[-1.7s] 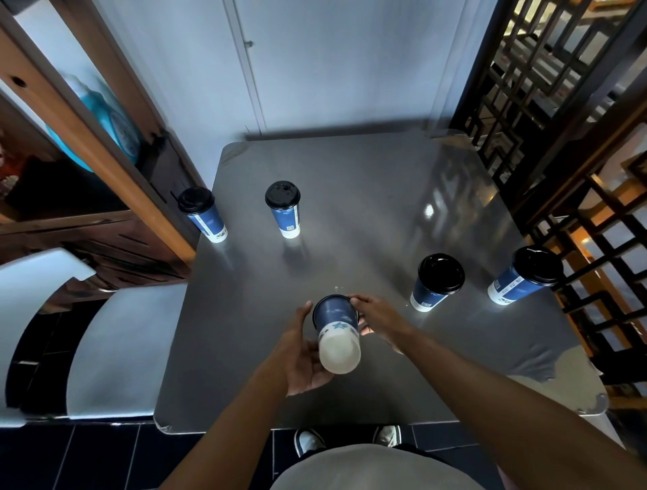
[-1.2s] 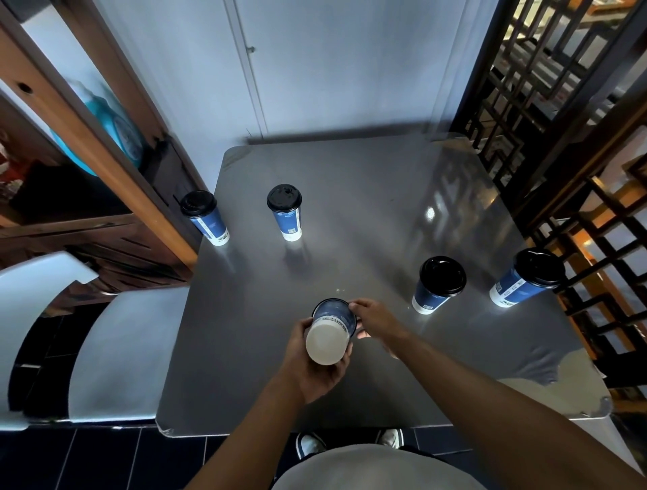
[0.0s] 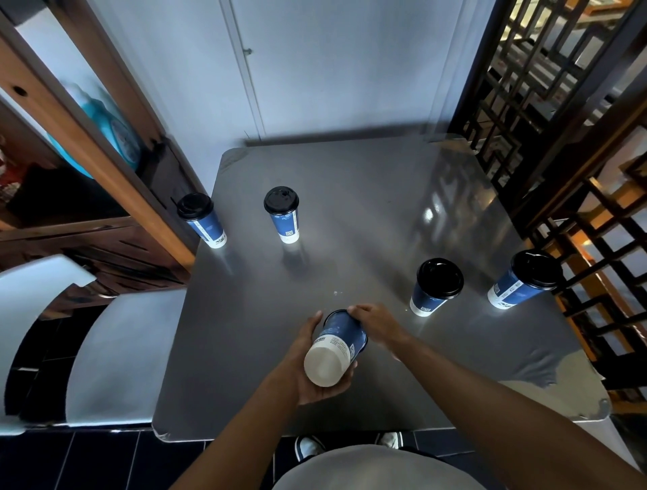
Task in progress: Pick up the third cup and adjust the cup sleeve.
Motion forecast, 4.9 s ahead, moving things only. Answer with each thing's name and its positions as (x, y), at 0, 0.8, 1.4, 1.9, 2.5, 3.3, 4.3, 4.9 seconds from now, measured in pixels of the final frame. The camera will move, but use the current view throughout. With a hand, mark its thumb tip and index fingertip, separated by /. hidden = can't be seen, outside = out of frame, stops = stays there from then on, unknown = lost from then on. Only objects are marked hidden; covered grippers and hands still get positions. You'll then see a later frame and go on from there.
blue paper cup with black lid: (336, 346) (335, 339) (344, 335) (341, 331) (338, 339) (332, 267) (357, 207) (357, 210)
left hand: (333, 316)/(357, 352) (331, 314)/(354, 355) (333, 312)/(360, 343) (331, 312)/(359, 334) (339, 312)/(353, 327) (338, 283)/(322, 260) (360, 222)/(350, 206) (357, 248)/(335, 236)
right hand: (349, 307)/(349, 324) (347, 303)/(347, 317) (354, 300)/(347, 311) (353, 300)/(345, 309) (349, 298)/(344, 305) (345, 260)/(340, 251) (367, 194)/(367, 193) (394, 186)/(394, 192)

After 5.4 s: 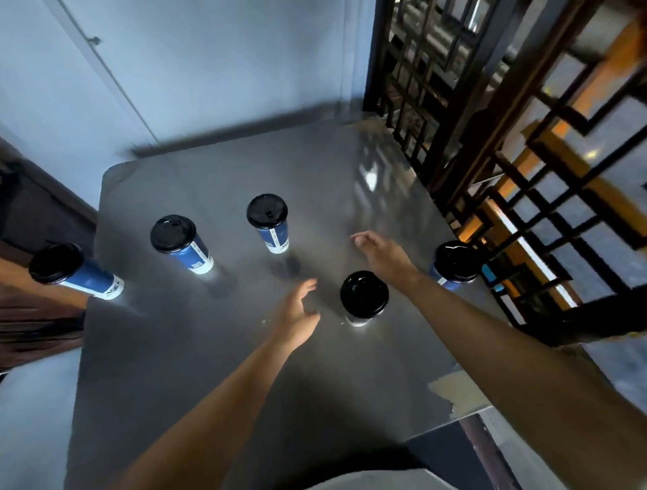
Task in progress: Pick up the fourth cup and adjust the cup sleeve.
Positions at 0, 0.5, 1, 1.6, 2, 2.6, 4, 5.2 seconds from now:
blue paper cup with black lid: (363, 298) (363, 299) (381, 316) (389, 342) (392, 349) (389, 350) (396, 353) (386, 355)
left hand: (313, 319)/(315, 286) (370, 326)/(351, 295) (381, 317)/(371, 304) (383, 314)/(382, 321) (388, 324)/(384, 338) (413, 367)/(383, 339) (390, 337)/(373, 336) (394, 321)/(388, 333)
right hand: (359, 244)/(352, 244) (387, 298)/(366, 274) (394, 285)/(376, 276) (390, 304)/(387, 319) (392, 307)/(389, 319) (374, 335)/(373, 318) (388, 311)/(378, 309) (384, 309)/(383, 325)

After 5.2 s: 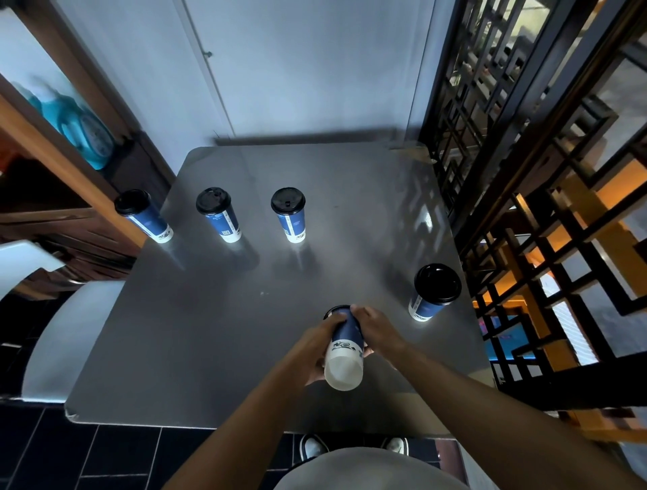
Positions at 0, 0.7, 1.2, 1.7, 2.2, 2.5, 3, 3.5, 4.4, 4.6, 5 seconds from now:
blue paper cup with black lid: (344, 346) (344, 345) (346, 337) (347, 340) (347, 345) (346, 337) (343, 343) (341, 339) (341, 335) (339, 338) (346, 333)
left hand: (351, 311)/(351, 327) (358, 317)/(347, 332) (345, 311)/(352, 327) (346, 312)/(347, 328) (348, 311)/(346, 336) (344, 318)/(351, 334) (341, 310)/(343, 333) (331, 317)/(348, 332) (333, 312)/(352, 329) (336, 306)/(350, 327) (343, 313)/(350, 324)

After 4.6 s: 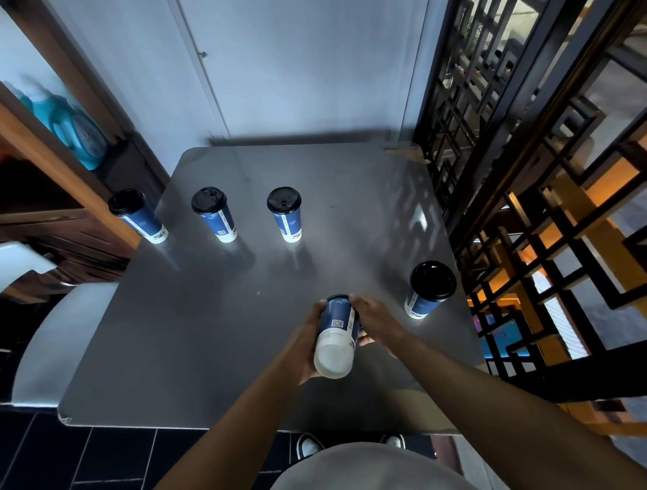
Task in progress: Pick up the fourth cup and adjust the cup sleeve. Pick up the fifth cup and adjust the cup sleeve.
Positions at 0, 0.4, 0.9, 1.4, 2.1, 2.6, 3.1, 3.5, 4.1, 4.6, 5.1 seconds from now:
blue paper cup with black lid: (337, 335) (343, 330) (344, 337) (345, 336) (340, 327) (340, 275) (357, 217) stops
left hand: (333, 304)/(347, 324) (340, 310)/(347, 322) (343, 309)/(343, 332) (341, 318)/(341, 334) (338, 350)/(331, 315) (328, 292)/(328, 267) (348, 233)/(345, 218) (349, 228)/(346, 212) (357, 256)/(343, 244) (393, 302)/(392, 272) (412, 305)/(411, 286)
right hand: (352, 295)/(347, 311) (355, 295)/(348, 310) (353, 296)/(349, 316) (355, 297)/(348, 311) (352, 328)/(340, 296) (340, 282)/(347, 248) (360, 215)/(364, 193) (359, 214)/(364, 191) (391, 218)/(396, 202) (445, 258)/(442, 249) (442, 285)/(451, 270)

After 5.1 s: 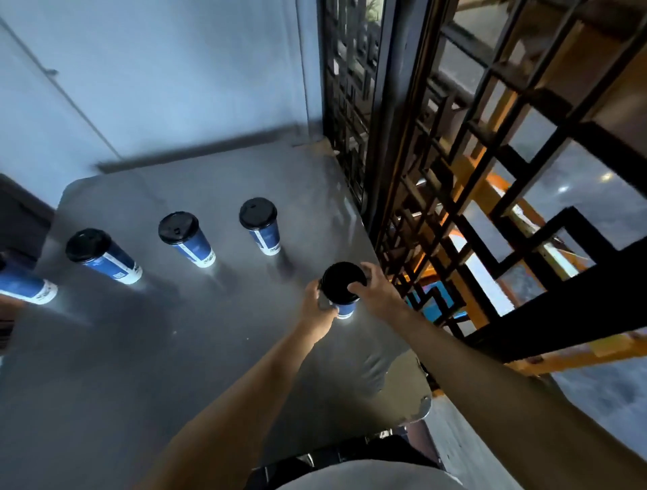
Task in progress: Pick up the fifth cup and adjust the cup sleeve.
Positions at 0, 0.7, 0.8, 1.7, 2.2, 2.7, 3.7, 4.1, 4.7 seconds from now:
blue paper cup with black lid: (343, 289) (325, 357) (322, 359) (328, 363) (320, 341) (312, 338) (320, 332) (322, 333) (317, 343)
left hand: (329, 312)/(326, 291) (322, 317)/(314, 319) (312, 315)/(312, 322) (336, 337)/(327, 330) (347, 353)/(328, 326) (332, 363)/(336, 359) (308, 302)/(307, 315) (312, 302)/(318, 317) (326, 315)/(310, 325)
right hand: (350, 286)/(360, 266) (326, 291)/(314, 322) (320, 301)/(312, 322) (334, 326)/(318, 318) (302, 327)/(308, 316) (294, 327)/(305, 321) (316, 291)/(308, 293) (320, 301)/(316, 310) (319, 296)/(316, 295)

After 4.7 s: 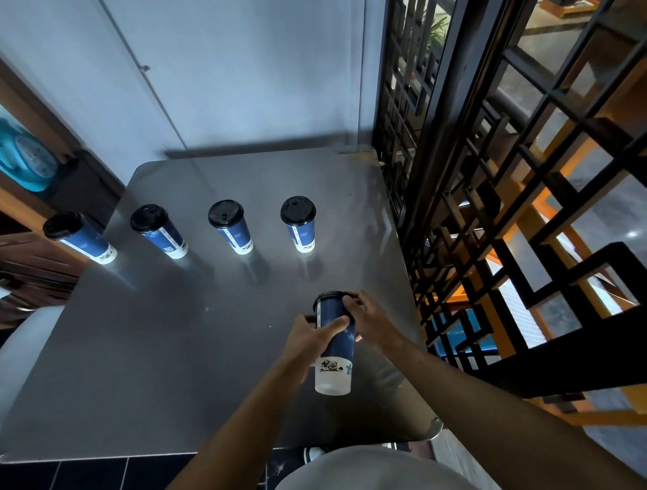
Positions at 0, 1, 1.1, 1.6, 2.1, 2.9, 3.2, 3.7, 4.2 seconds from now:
left hand: (347, 316)/(331, 323) (345, 313)/(316, 327) (341, 312)/(312, 320) (335, 307)/(328, 321) (348, 307)/(333, 318) (347, 315)/(337, 322) (347, 313)/(326, 319) (338, 311)/(334, 317) (336, 311)/(326, 315)
right hand: (343, 296)/(340, 296) (339, 309)/(339, 318) (342, 306)/(339, 316) (345, 300)/(339, 308) (344, 299)/(338, 308) (343, 300)/(339, 305) (341, 302)/(341, 304) (340, 298)/(339, 299) (341, 301)/(336, 301)

